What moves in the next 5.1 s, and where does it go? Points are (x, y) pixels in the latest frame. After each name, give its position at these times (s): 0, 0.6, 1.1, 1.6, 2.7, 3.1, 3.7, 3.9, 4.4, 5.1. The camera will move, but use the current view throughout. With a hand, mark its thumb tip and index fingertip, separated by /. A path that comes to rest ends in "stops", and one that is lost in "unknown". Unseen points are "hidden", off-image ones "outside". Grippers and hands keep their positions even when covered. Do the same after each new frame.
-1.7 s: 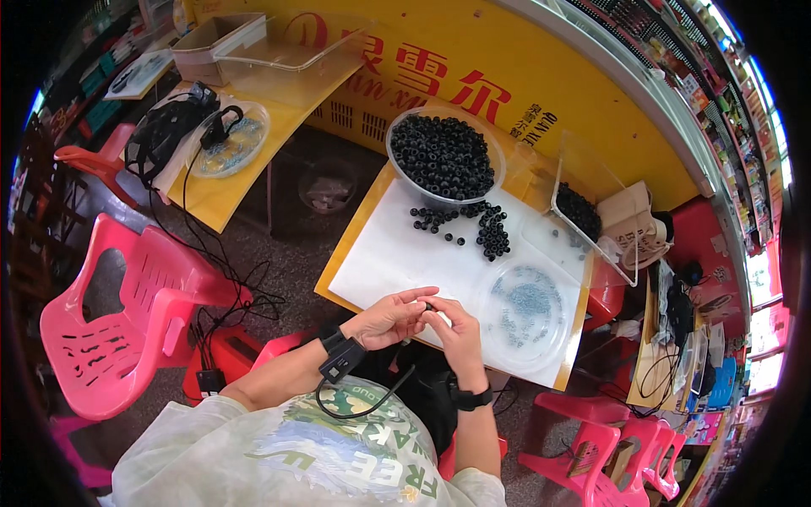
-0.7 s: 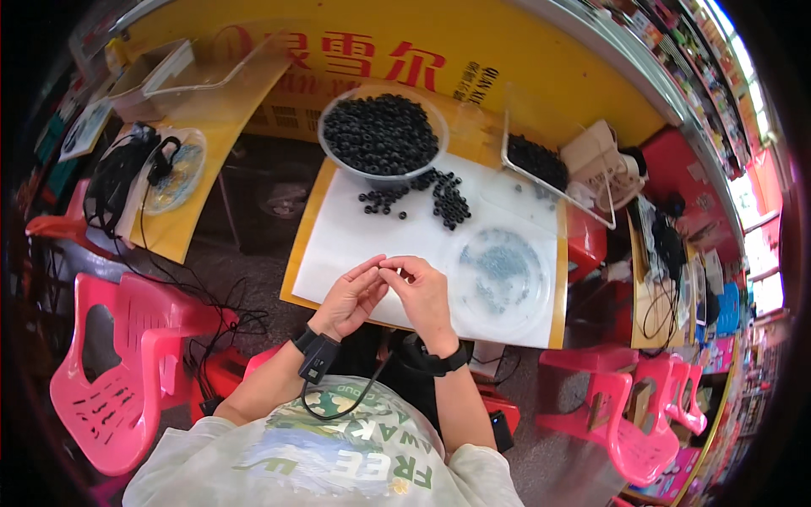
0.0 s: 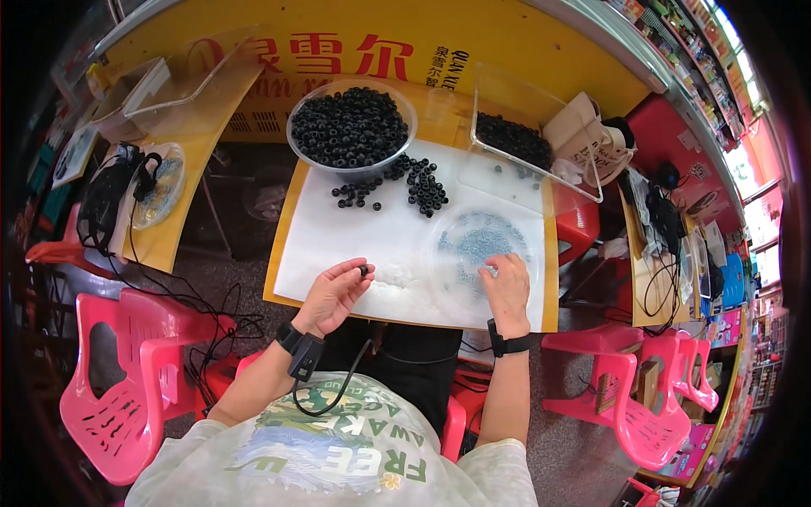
black round bead: (364, 270) (380, 269) (383, 270) (357, 263) (354, 260) (369, 262) (368, 262) (364, 265) (365, 287) (474, 171)
small black plug: hidden hidden hidden hidden hidden (386, 257) (373, 267) (366, 271) hidden hidden
left hand: (356, 271)/(363, 261) (371, 272)/(381, 262) (375, 273)/(385, 261) (347, 265)/(356, 257) (345, 262)/(352, 253) (357, 262)/(365, 253) (357, 263)/(364, 255) (357, 265)/(362, 257) (358, 281)/(369, 265) (352, 251)/(367, 252)
right hand: (486, 271)/(492, 265) (481, 272)/(478, 264) (392, 279)/(394, 271) (380, 223)/(380, 220) (393, 218)/(392, 213) (398, 256)/(392, 246) (376, 273)/(376, 261) (371, 277)/(373, 266) (364, 297)/(363, 275) (477, 184)/(476, 168)

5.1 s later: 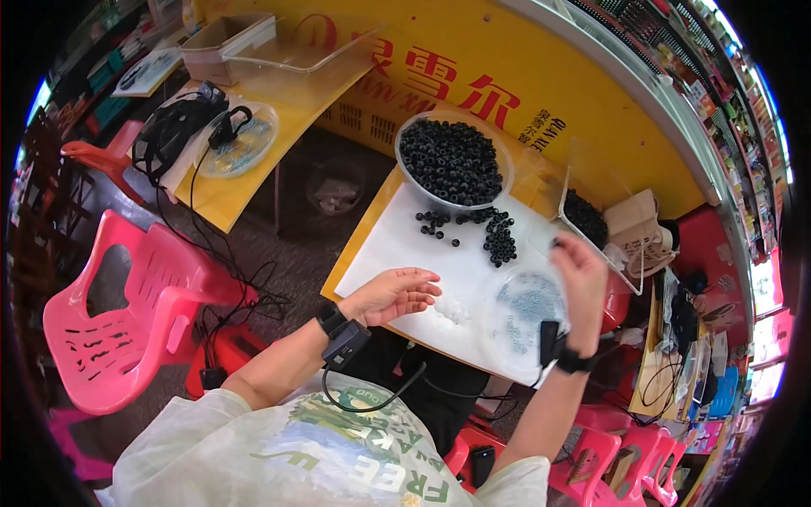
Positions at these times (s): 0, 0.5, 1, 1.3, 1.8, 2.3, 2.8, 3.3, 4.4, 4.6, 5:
black round bead: (455, 242) (455, 242) (446, 280) (439, 306) (432, 300) (434, 302) (464, 308) (447, 298) (419, 292) stops
tiny metal spring: hidden hidden hidden hidden hidden hidden (491, 318) (449, 304) hidden hidden hidden
left hand: (426, 277)/(437, 282) (434, 302)/(443, 305) (412, 289)/(421, 289) (426, 297)/(433, 297) (423, 296)/(424, 293) (422, 300)/(426, 294) (452, 307)/(459, 299) (438, 300)/(444, 292) (413, 297)/(418, 287) stops
right hand: (555, 254)/(556, 240) (523, 299)/(527, 288) (452, 254)/(453, 249) (437, 310)/(445, 296) (518, 352)/(520, 343) (528, 338)/(531, 331) (496, 324)/(497, 316) (452, 310)/(455, 298) (455, 232)/(451, 225) (458, 231)/(455, 224) (462, 236)/(460, 225)

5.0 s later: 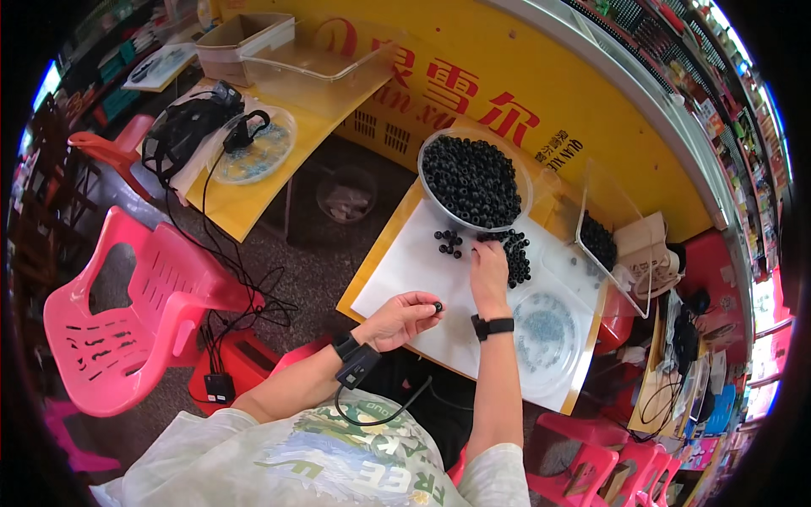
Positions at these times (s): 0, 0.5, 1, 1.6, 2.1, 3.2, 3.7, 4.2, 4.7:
black round bead: (437, 307) (462, 312) (464, 316) (456, 333) (448, 350) hidden hidden hidden hidden
small black plug: hidden (480, 317) (468, 324) (457, 338) hidden hidden hidden hidden hidden
left hand: (430, 309)/(433, 299) (453, 313)/(459, 304) (456, 316)/(463, 307) (450, 330)/(461, 316) (442, 350)/(456, 332) (452, 264)/(456, 242) (466, 258)/(466, 248) (441, 339)/(446, 327) (434, 339)/(438, 332)
right hand: (477, 254)/(474, 243) (480, 322)/(483, 311) (469, 330)/(474, 320) (454, 346)/(461, 326) (443, 358)/(445, 341) (564, 352)/(572, 335) (521, 372)/(526, 358) (452, 335)/(450, 330) (446, 337)/(447, 333)

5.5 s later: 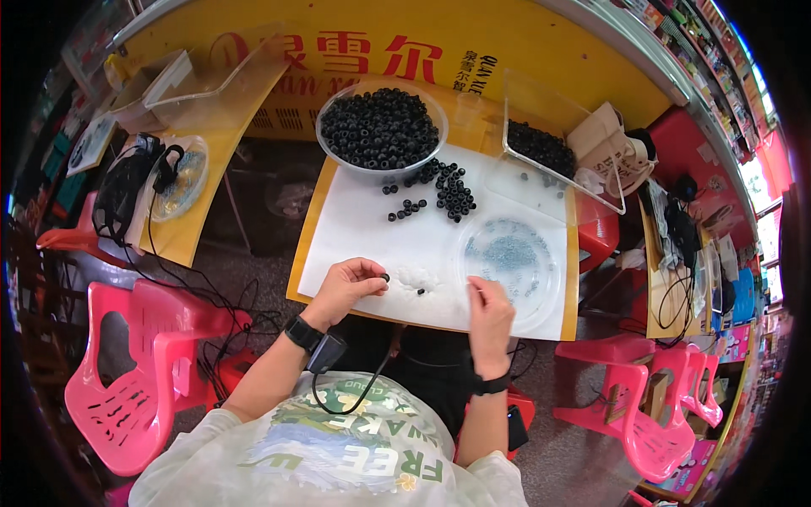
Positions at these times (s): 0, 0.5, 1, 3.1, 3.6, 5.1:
black round bead: (384, 278) (386, 276) (436, 283) (408, 292) (415, 286) (406, 310)
left hand: (382, 283)/(383, 275) (382, 280)/(384, 272) (428, 282)/(436, 275) (400, 291)/(406, 284) (406, 286)/(413, 279) (400, 308)/(419, 292)
right hand: (472, 290)/(473, 282) (490, 292)/(489, 284) (460, 298)/(463, 286) (436, 294)/(434, 282) (437, 295)/(437, 284) (401, 319)/(403, 301)

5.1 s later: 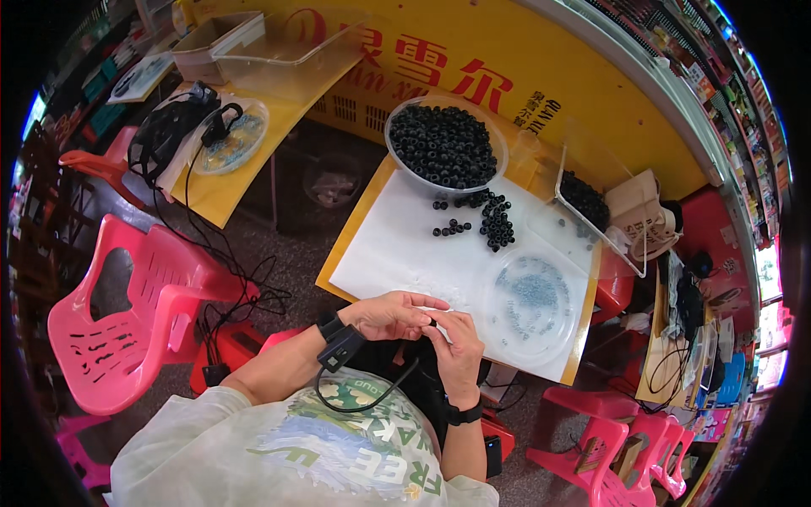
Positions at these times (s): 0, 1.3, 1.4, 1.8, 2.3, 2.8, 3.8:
handful of black beads: hidden hidden hidden hidden hidden (459, 163) (475, 133)
left hand: (427, 319)/(445, 307) (438, 187)/(442, 178) (442, 178)/(446, 171) (428, 153)/(431, 147) (442, 165)/(451, 153) (441, 134)/(437, 125) (472, 102)/(473, 112)
right hand: (427, 330)/(433, 313) (460, 185)/(457, 180) (462, 178)/(457, 172) (497, 168)/(495, 161) (467, 156)/(462, 146) (485, 139)/(481, 139) (494, 120)/(476, 115)

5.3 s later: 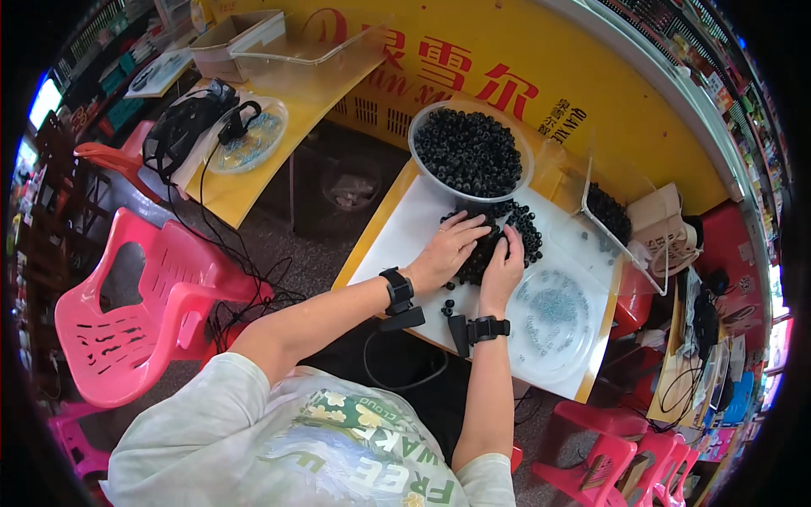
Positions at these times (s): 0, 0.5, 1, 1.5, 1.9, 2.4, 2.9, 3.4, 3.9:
left hand: (472, 244)/(488, 228) (445, 250)/(468, 230) (426, 287)/(433, 275) (444, 327)/(449, 323) (440, 317)/(447, 317) (435, 320)/(442, 320) (434, 313)/(440, 313) (431, 320)/(433, 315) (476, 317)/(485, 311)
right hand: (504, 241)/(508, 229) (489, 278)/(490, 269) (453, 314)/(457, 303) (455, 331)/(455, 321) (453, 328)/(458, 317) (446, 328)/(447, 324) (470, 326)/(474, 319) (520, 333)/(519, 324) (537, 329)/(536, 322)

